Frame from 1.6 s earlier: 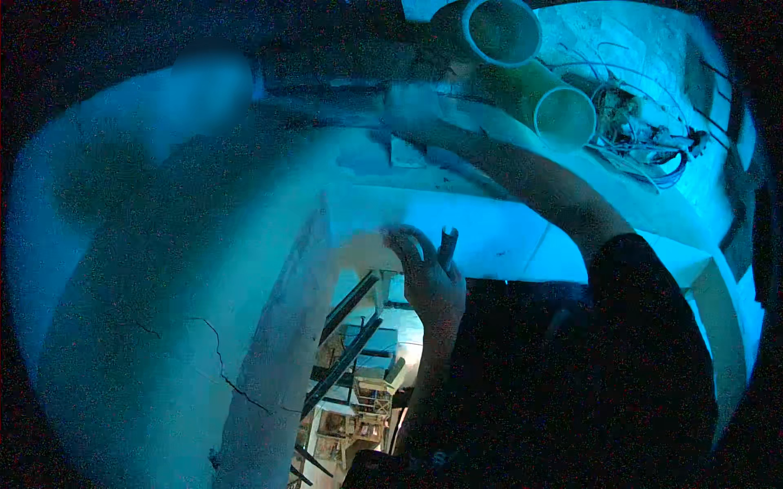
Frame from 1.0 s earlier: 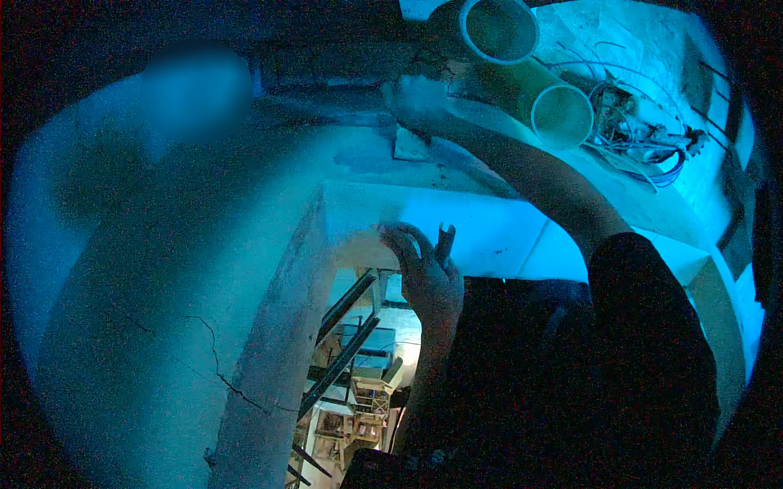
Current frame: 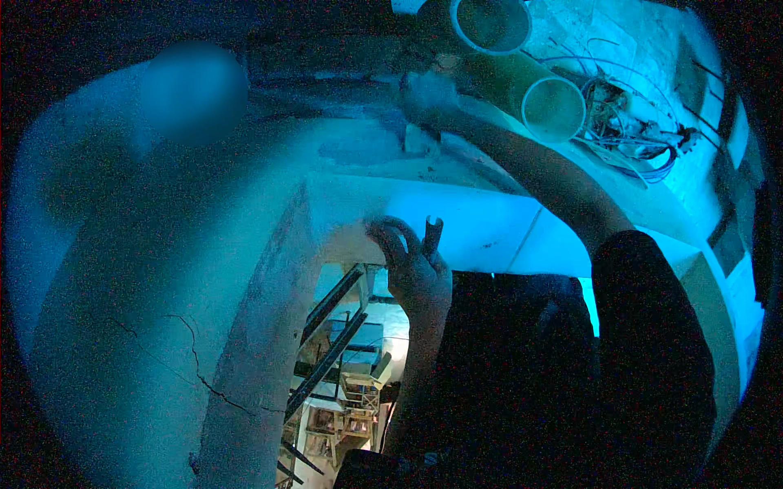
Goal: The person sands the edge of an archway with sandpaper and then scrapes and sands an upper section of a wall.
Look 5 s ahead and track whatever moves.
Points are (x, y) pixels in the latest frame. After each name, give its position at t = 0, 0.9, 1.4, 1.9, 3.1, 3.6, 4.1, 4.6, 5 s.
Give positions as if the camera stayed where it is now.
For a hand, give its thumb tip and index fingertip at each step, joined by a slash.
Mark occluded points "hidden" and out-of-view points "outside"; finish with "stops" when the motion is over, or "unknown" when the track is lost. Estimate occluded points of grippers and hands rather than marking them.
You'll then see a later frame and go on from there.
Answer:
dark narrow scraper: (432, 236) (437, 230) (435, 229) (428, 229) (432, 228) (425, 227) (425, 230) (443, 232) (423, 170)
pale flat sanding tool: (421, 138) (442, 117) (453, 136) (444, 129) (470, 129) (467, 131) (467, 140) (475, 143) (446, 145)
left hand: (430, 249)/(389, 218) (428, 244)/(392, 213) (422, 242)/(397, 210) (423, 239)/(389, 214) (448, 231)/(415, 200) (428, 234)/(394, 209) (423, 240)/(389, 218) (439, 231)/(410, 204) (437, 161)/(413, 137)
right hand: (408, 84)/(422, 83) (429, 74)/(444, 70) (428, 82)/(447, 87) (422, 77)/(442, 83) (465, 88)/(473, 87) (449, 87)/(455, 87) (446, 80)/(449, 75) (444, 104)/(454, 104) (426, 113)/(436, 108)

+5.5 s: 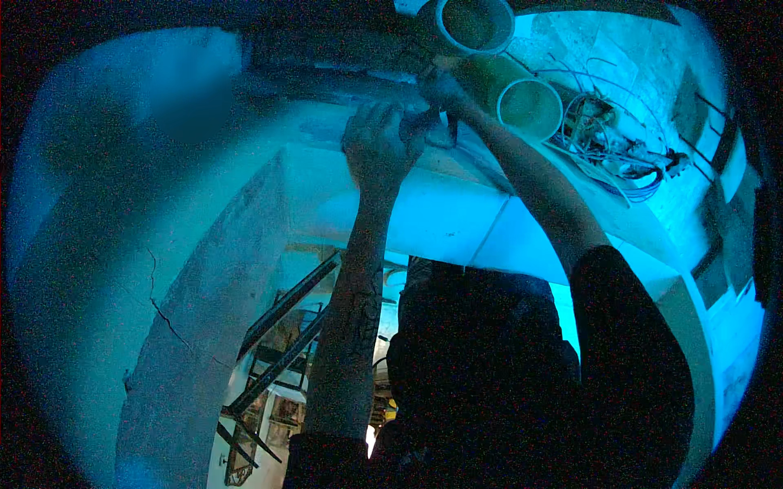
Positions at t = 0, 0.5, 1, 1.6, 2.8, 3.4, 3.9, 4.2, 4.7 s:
dark narrow scraper: (421, 121) (416, 119) (427, 119) (401, 129) (414, 120) (411, 121) (426, 118) (416, 121) (404, 123)
pale flat sanding tool: (449, 128) (452, 125) (451, 140) (444, 129) (447, 122) (442, 128) (442, 135) (439, 143) (433, 133)
right hand: (410, 96)/(417, 96) (424, 81)/(428, 80) (433, 86)/(442, 89) (424, 88)/(422, 84) (421, 75)/(424, 74) (418, 82)/(417, 78) (414, 100)/(417, 101) (420, 106)/(424, 105) (417, 93)/(421, 88)

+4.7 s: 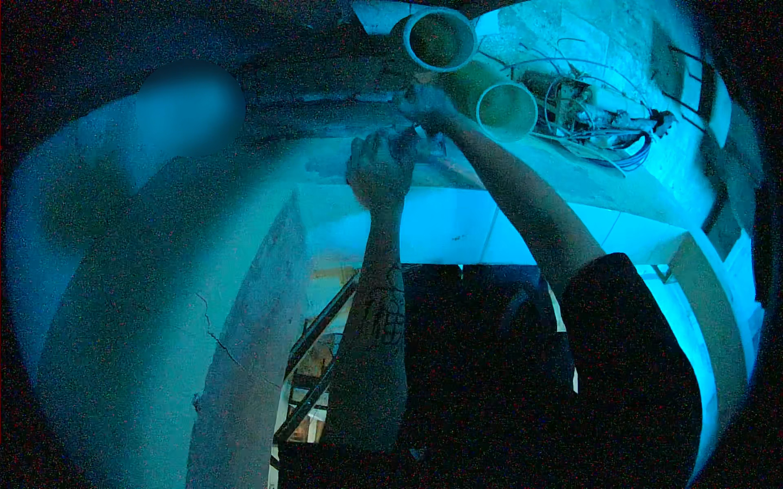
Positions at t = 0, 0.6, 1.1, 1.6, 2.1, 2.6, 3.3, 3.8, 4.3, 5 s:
dark narrow scraper: (406, 141) (407, 138) (403, 141) (426, 129) (411, 139) (418, 134) (395, 124) (384, 110) (375, 107) (376, 110)
pale flat sanding tool: (433, 142) (443, 149) (438, 145) (453, 142) (435, 160) (445, 133) (543, 181) (610, 207) (599, 200) (594, 203)
left hand: (416, 140)/(387, 132) (413, 139)/(385, 129) (415, 137)/(391, 128) (426, 130)/(400, 122) (408, 138)/(386, 130) (424, 138)/(392, 127) (405, 126)/(388, 115) (392, 116)/(372, 112) (385, 112)/(367, 109) (388, 116)/(365, 112)
right hand: (412, 106)/(414, 101) (420, 93)/(420, 81) (420, 99)/(422, 94) (427, 111)/(425, 98) (413, 109)/(415, 99) (411, 105)/(419, 96) (533, 104)/(534, 117) (627, 158)/(626, 165) (609, 151)/(615, 165) (601, 161)/(609, 169)

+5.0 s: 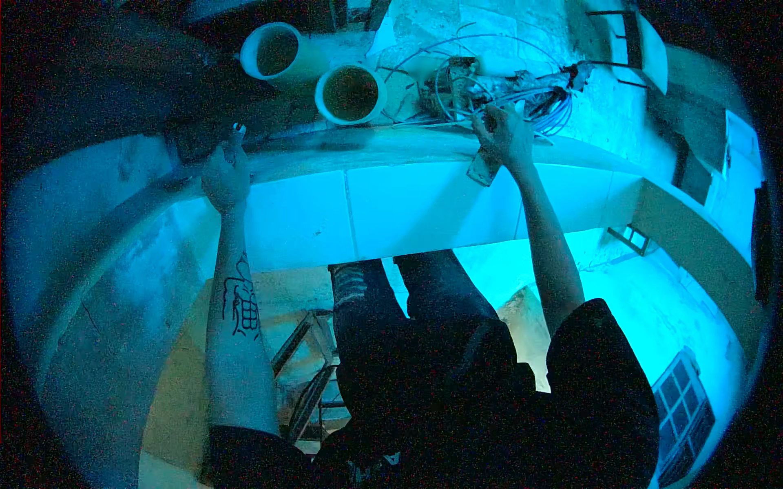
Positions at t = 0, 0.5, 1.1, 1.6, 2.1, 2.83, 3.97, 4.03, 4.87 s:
pale flat sanding tool: (483, 167) (458, 120) (445, 117) (439, 123) (436, 119) (428, 132) (473, 127) (481, 115) (475, 177)
left hand: (242, 141)/(230, 144) (247, 153)/(229, 148) (247, 155)/(228, 150) (245, 151)/(226, 147) (247, 156)/(229, 147) (244, 148)/(229, 145) (243, 153)/(229, 149) (247, 150)/(232, 145) (274, 112)/(267, 120)
right hand: (472, 117)/(491, 125) (432, 78)/(447, 72) (423, 72)/(432, 77) (417, 88)/(421, 86) (410, 92)/(422, 89) (398, 94)/(412, 92) (441, 88)/(448, 80) (459, 80)/(464, 78) (514, 134)/(517, 133)

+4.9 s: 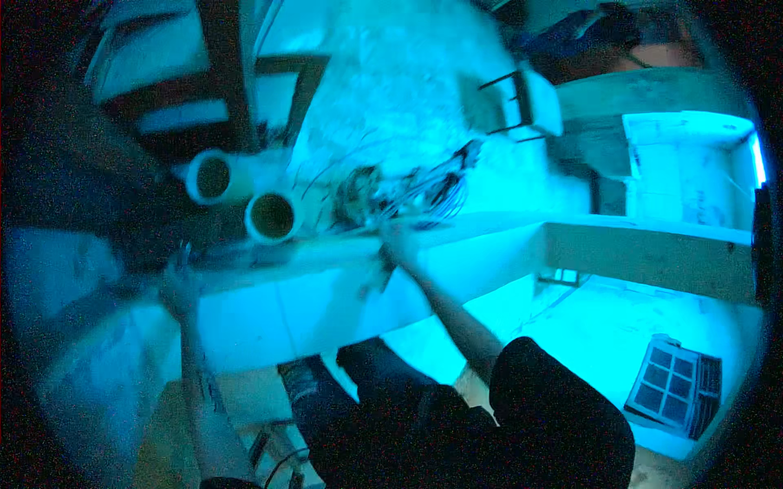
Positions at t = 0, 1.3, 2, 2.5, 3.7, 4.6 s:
pale flat sanding tool: (383, 271) (361, 277) stops
left hand: (205, 236)/(200, 242) (181, 252)/(176, 266) stops
right hand: (410, 225)/(413, 223) (361, 230)/(371, 239) stops

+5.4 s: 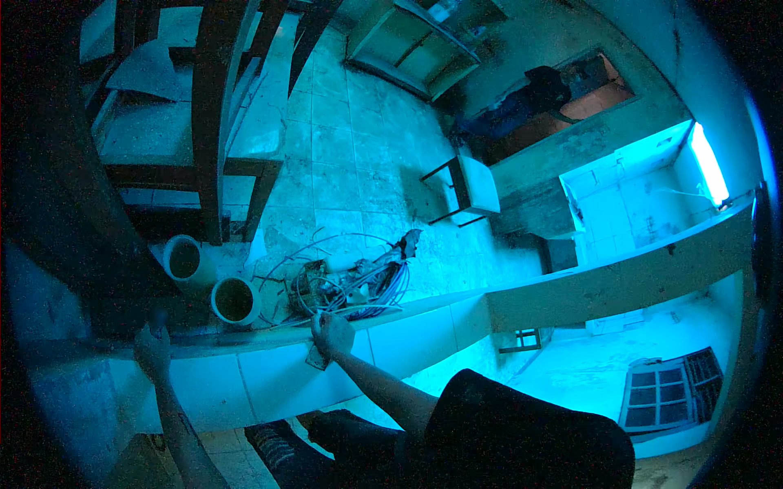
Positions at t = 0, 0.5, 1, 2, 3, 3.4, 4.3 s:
dark narrow scraper: (158, 320) (159, 320) (157, 322) (158, 325) (179, 334) (189, 336) (186, 388)
pale flat sanding tool: (317, 357) (317, 357) (316, 357) (331, 351) (343, 362) (283, 343) (151, 365)
left hand: (161, 319)/(151, 333) (160, 323)/(153, 336) (159, 326)/(150, 332) (161, 327)/(151, 331) (181, 340)/(169, 339) (191, 346)/(181, 340) (176, 386)/(168, 367)
right hand: (315, 317)/(324, 324) (315, 317)/(324, 325) (314, 317)/(323, 324) (317, 317)/(326, 324) (333, 320)/(344, 326) (272, 289)/(273, 286) (149, 338)/(155, 332)

